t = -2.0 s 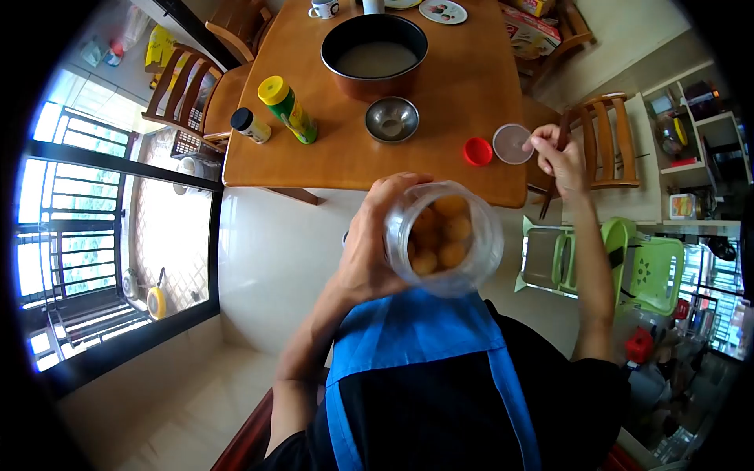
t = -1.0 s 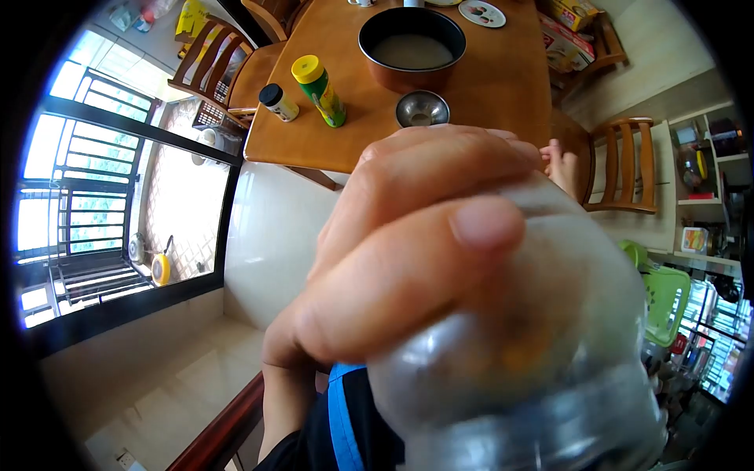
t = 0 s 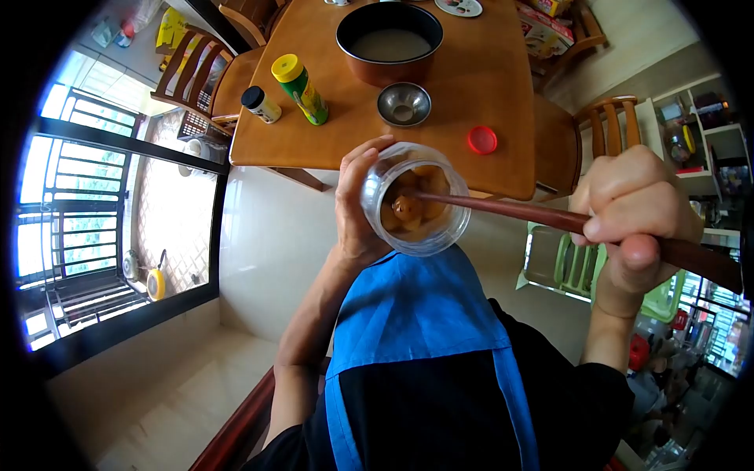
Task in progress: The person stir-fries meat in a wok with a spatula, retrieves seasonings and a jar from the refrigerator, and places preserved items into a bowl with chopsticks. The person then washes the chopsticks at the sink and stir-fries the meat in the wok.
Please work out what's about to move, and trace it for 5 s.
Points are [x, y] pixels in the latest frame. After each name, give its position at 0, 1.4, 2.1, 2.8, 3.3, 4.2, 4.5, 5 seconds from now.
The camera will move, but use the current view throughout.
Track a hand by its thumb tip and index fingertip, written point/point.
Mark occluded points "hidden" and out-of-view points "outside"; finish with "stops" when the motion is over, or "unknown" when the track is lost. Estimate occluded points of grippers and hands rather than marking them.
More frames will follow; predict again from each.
clear jar of preserved plums: [415, 199] [405, 171] [394, 156] [367, 138] [381, 134] [374, 129] [363, 136] [375, 132]
pair of brown wooden chopsticks: [583, 224] [532, 150] [487, 99] [457, 81] [516, 83] [482, 82] [468, 81] [507, 74]
preserved yellow plum: hidden hidden [362, 106] [404, 87] [398, 95] [398, 95] hidden hidden
preserved yellow plum: hidden hidden hidden hidden hidden [375, 85] [403, 88] hidden
left hand: [435, 214]/[376, 145] [426, 199]/[373, 138] [415, 183]/[364, 122] [393, 154]/[336, 112] [399, 152]/[349, 109] [400, 147]/[347, 110] [388, 150]/[335, 121] [401, 149]/[349, 111]
right hand: [638, 282]/[598, 221] [536, 133]/[524, 141] [438, 80]/[448, 99] [449, 64]/[452, 81] [557, 58]/[542, 81] [510, 58]/[495, 80] [467, 60]/[466, 79] [527, 51]/[516, 74]

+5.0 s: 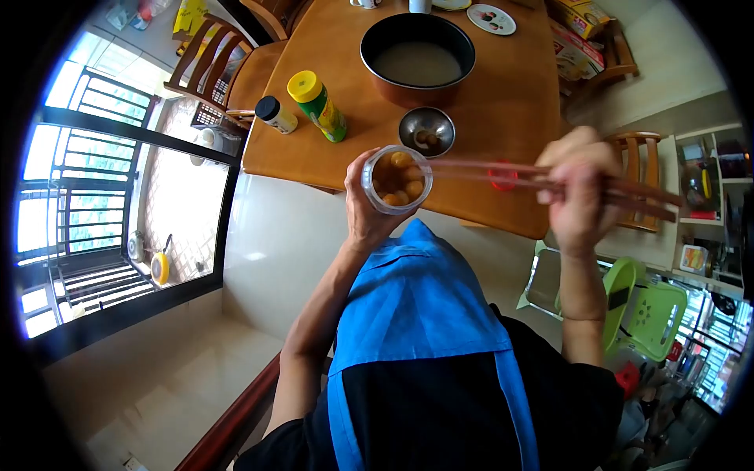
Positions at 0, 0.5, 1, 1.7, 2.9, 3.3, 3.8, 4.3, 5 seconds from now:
clear jar of preserved plums: [396, 180] [403, 182] [402, 180] [393, 170] [401, 173] [394, 168] [381, 163] [385, 177] [399, 176]
pair of brown wooden chopsticks: [554, 180] [509, 183] [516, 174] [510, 155] [468, 192] [473, 175] [511, 128] [546, 122] [541, 223]
preserved yellow plum: hidden hidden hidden hidden hidden [389, 155] [429, 114] hidden hidden
left hand: [421, 198]/[370, 156] [429, 202]/[376, 156] [424, 199]/[375, 154] [417, 187]/[367, 149] [425, 190]/[374, 148] [421, 184]/[368, 147] [407, 180]/[354, 147] [413, 180]/[339, 134] [425, 192]/[359, 149]
right hand: [583, 160]/[563, 178] [487, 167]/[487, 173] [487, 154]/[488, 167] [505, 127]/[497, 146] [439, 169]/[445, 178] [454, 154]/[461, 170] [504, 102]/[503, 131] [581, 111]/[559, 124] [588, 298]/[566, 233]

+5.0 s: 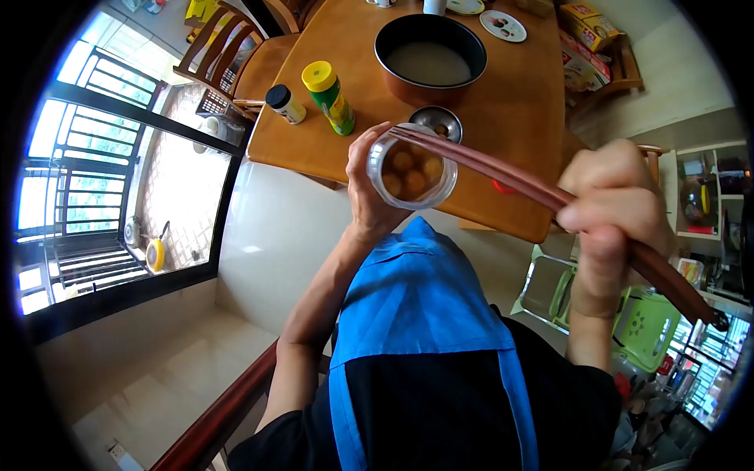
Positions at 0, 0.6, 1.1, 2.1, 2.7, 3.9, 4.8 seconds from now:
clear jar of preserved plums: [411, 167] [422, 174] [418, 177] [413, 184] [410, 173] [405, 154] [383, 150]
pair of brown wooden chopsticks: [560, 201] [520, 200] [507, 152] [539, 159] [537, 146] [470, 119] [495, 127]
left hand: [435, 185]/[375, 137] [441, 185]/[388, 141] [437, 194]/[388, 147] [433, 202]/[383, 153] [434, 193]/[385, 144] [423, 168]/[381, 131] [415, 166]/[352, 126]
right hand: [606, 266]/[580, 214] [457, 187]/[475, 185] [458, 135]/[471, 154] [507, 131]/[507, 157] [502, 115]/[502, 138] [427, 105]/[445, 120] [495, 107]/[491, 121]

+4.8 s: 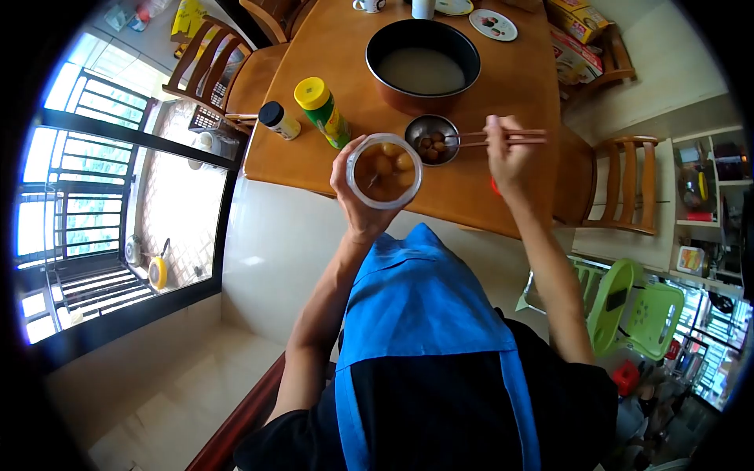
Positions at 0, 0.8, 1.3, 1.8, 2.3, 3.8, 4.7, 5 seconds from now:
clear jar of preserved plums: [384, 172] [415, 174] [401, 165] [385, 157] [378, 183] [377, 162] [405, 176] [393, 161]
pair of brown wooden chopsticks: [495, 139] [499, 220] [515, 185] [535, 118] [561, 137] [495, 133] [511, 194] [506, 165]
preserved yellow plum: hidden hidden [397, 174] [433, 120] hidden hidden hidden hidden
preserved yellow plum: hidden hidden hidden hidden hidden hidden [393, 183] [387, 165]
left hand: [417, 184]/[351, 149] [434, 178]/[371, 154] [429, 178]/[366, 145] [410, 175]/[356, 145] [411, 190]/[340, 164] [402, 175]/[346, 149] [425, 184]/[368, 157] [415, 174]/[361, 145]
right hand: [494, 118]/[490, 132] [436, 197]/[456, 195] [489, 150]/[487, 165] [551, 85]/[530, 108] [603, 118]/[581, 131] [481, 113]/[481, 126] [483, 167]/[481, 179] [500, 131]/[491, 151]

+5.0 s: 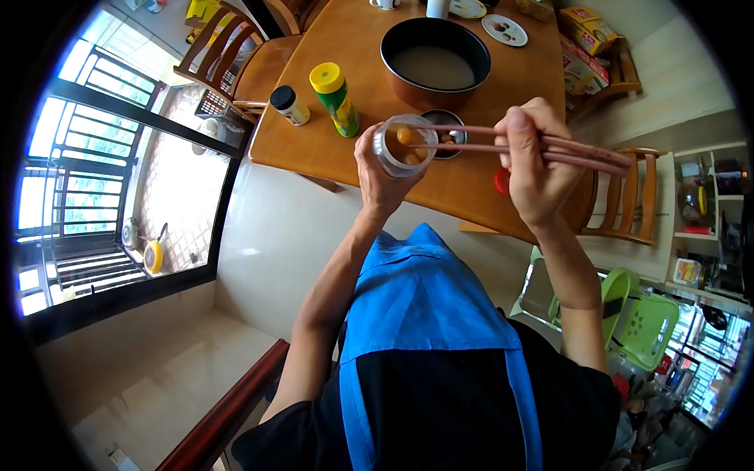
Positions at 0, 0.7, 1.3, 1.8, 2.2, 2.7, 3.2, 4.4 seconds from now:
clear jar of preserved plums: [404, 146] [396, 160] [411, 167] [400, 154] [382, 136] [389, 145] [420, 167] [421, 188]
pair of brown wooden chopsticks: [518, 142] [556, 132] [495, 183] [514, 153] [540, 118] [525, 138] [648, 206] [564, 229]
preserved yellow plum: hidden hidden hidden [408, 145] [448, 108] [463, 140] hidden hidden
left hand: [424, 161]/[375, 127] [421, 170]/[360, 137] [437, 183]/[376, 141] [428, 172]/[373, 132] [412, 158]/[360, 125] [398, 160]/[388, 112] [450, 212]/[396, 132] [443, 203]/[391, 158]
right hand: [514, 110]/[504, 130] [581, 117]/[566, 133] [442, 180]/[456, 175] [479, 129]/[484, 140] [543, 93]/[530, 111] [520, 117]/[517, 129] [710, 202]/[668, 192] [534, 194]/[527, 195]

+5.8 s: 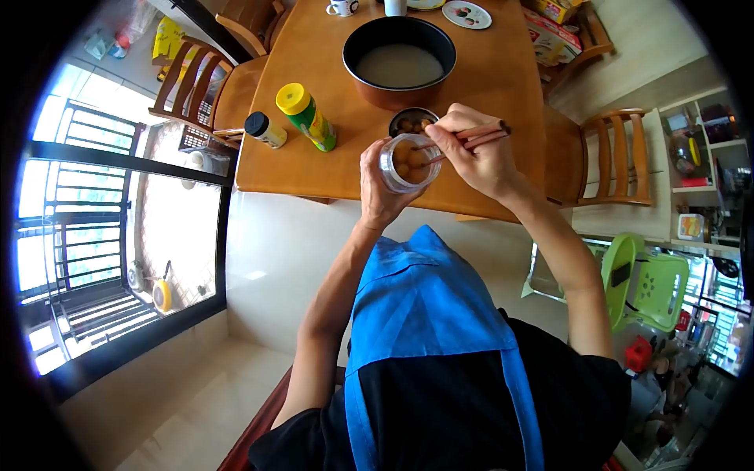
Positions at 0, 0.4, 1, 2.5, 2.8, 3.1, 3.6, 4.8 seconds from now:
clear jar of preserved plums: [409, 164] [393, 157] [376, 162] [456, 203] [462, 209] [470, 215] [473, 214] [495, 76]
pair of brown wooden chopsticks: [462, 141] [481, 120] [473, 121] [512, 187] [521, 203] [531, 210] [527, 205] [515, 45]
red jar lid: [494, 174] [494, 174] [494, 174] [473, 188] [479, 200] [488, 209] [491, 208] [503, 61]
preserved yellow plum: [416, 159] [399, 141] hidden hidden hidden hidden hidden hidden
left hand: [426, 181]/[383, 142] [411, 177]/[370, 144] [398, 178]/[350, 151] [471, 219]/[445, 173] [473, 229]/[452, 181] [477, 245]/[463, 186] [481, 238]/[467, 185] [360, 301]/[342, 296]
right hand: [427, 132]/[438, 138] [458, 95]/[459, 110] [447, 107]/[457, 117] [467, 212]/[465, 166] [466, 223]/[477, 186] [490, 248]/[479, 195] [492, 235]/[482, 187] [509, 50]/[504, 29]

